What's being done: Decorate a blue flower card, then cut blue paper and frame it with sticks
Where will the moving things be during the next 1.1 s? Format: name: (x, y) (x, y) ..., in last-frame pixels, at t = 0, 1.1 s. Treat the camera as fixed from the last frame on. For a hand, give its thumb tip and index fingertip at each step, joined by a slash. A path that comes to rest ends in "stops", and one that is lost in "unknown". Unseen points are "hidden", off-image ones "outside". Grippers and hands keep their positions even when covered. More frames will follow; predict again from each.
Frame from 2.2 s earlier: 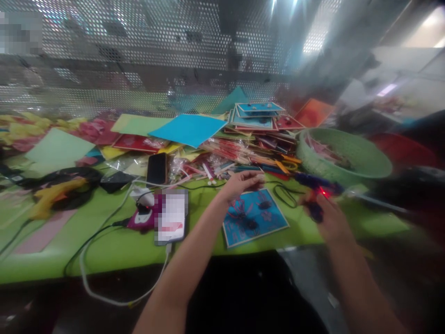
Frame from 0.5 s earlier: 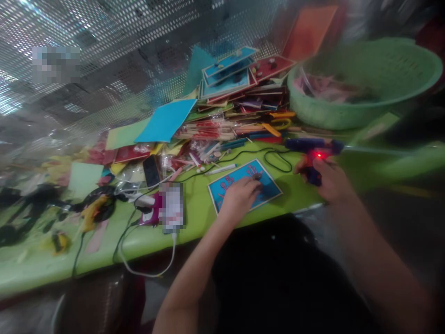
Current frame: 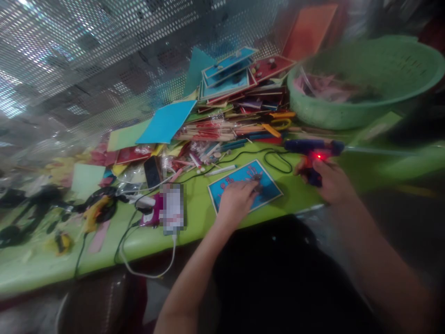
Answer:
left hand: (256, 192)/(259, 187) (268, 230)/(276, 212)

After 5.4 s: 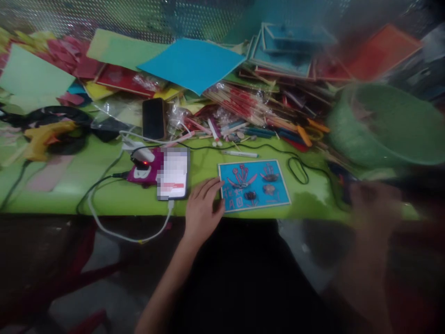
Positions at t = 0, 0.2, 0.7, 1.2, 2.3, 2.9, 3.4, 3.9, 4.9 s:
blue flower card: (254, 186) (254, 186) (254, 186) (253, 194) (260, 181) (260, 135) (257, 150) (258, 154) (260, 157)
small light brown stone: (269, 189) (269, 189) (269, 189) (269, 196) (274, 190) (276, 141) (270, 155) (271, 160) (273, 167)
left hand: (219, 198)/(225, 183) (219, 198)/(225, 183) (222, 196)/(224, 181) (216, 226)/(214, 214) (237, 173)/(236, 168) (228, 138)/(230, 135) unknown
right hand: (353, 186)/(356, 186) (310, 192)/(311, 195) (287, 193)/(292, 198) (289, 201)/(293, 206) (291, 199)/(291, 199) (299, 136)/(289, 139) (290, 149)/(287, 146) (287, 151)/(284, 154) (281, 154)/(275, 152)

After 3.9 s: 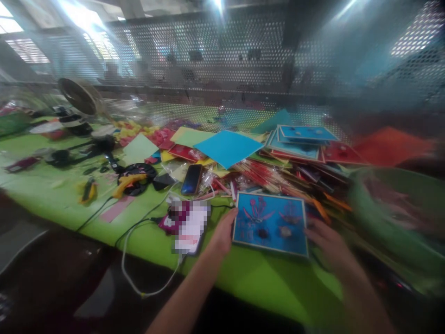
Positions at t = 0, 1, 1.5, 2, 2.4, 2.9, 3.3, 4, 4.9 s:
blue flower card: (270, 224) (272, 228) (272, 232) (267, 248) (264, 252) stops
small light brown stone: (285, 232) (287, 240) (288, 244) (284, 260) stops
left hand: (242, 208)/(246, 210) (255, 219)/(250, 214) (259, 229)/(252, 216) unknown
right hand: (300, 227)/(300, 228) (293, 230)/(289, 224) (290, 233)/(290, 226) (288, 247)/(296, 227) (301, 275)/(292, 257) (293, 280)/(282, 260) (273, 279)/(263, 252) (263, 278)/(255, 251) (293, 278)/(284, 260)

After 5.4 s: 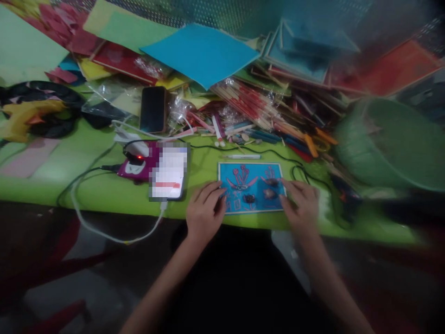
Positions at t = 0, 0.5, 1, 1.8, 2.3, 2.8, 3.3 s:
right hand: (282, 197)/(280, 180) (289, 193)/(286, 182) (296, 200)/(293, 201) (294, 203)/(290, 202) (306, 201)/(302, 201) (296, 203)/(292, 203) (292, 203)/(289, 203)

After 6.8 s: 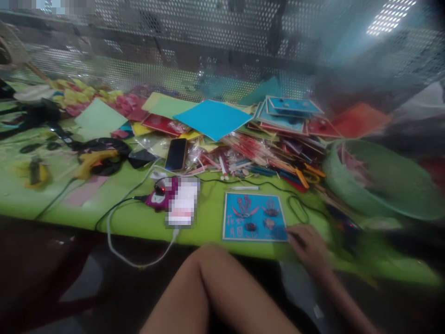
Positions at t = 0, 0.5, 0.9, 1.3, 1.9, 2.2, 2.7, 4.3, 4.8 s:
blue flower card: (254, 217) (254, 217) (254, 217) (254, 217) (257, 213) (258, 212) (261, 211) hidden (288, 105)
right hand: (290, 235)/(286, 232) (290, 234)/(287, 228) (290, 232)/(288, 229) (290, 231)/(287, 229) (292, 230)/(292, 220) (293, 230)/(292, 215) (288, 224)/(283, 217) unknown

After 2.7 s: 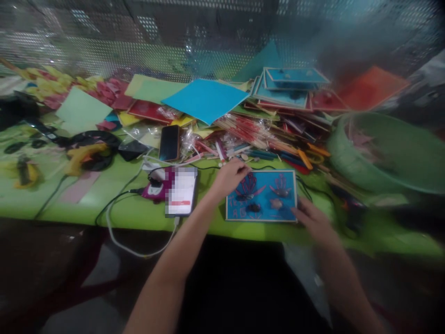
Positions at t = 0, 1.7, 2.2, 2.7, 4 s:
blue flower card: (262, 196) hidden (289, 76) stops
bright blue paper sheet: (206, 99) (206, 99) (206, 99) (193, 98) (281, 191)
left hand: (248, 168)/(246, 176) (240, 160)/(244, 156) (241, 161)/(244, 157) (236, 155)/(237, 153) (193, 94)/(210, 93)

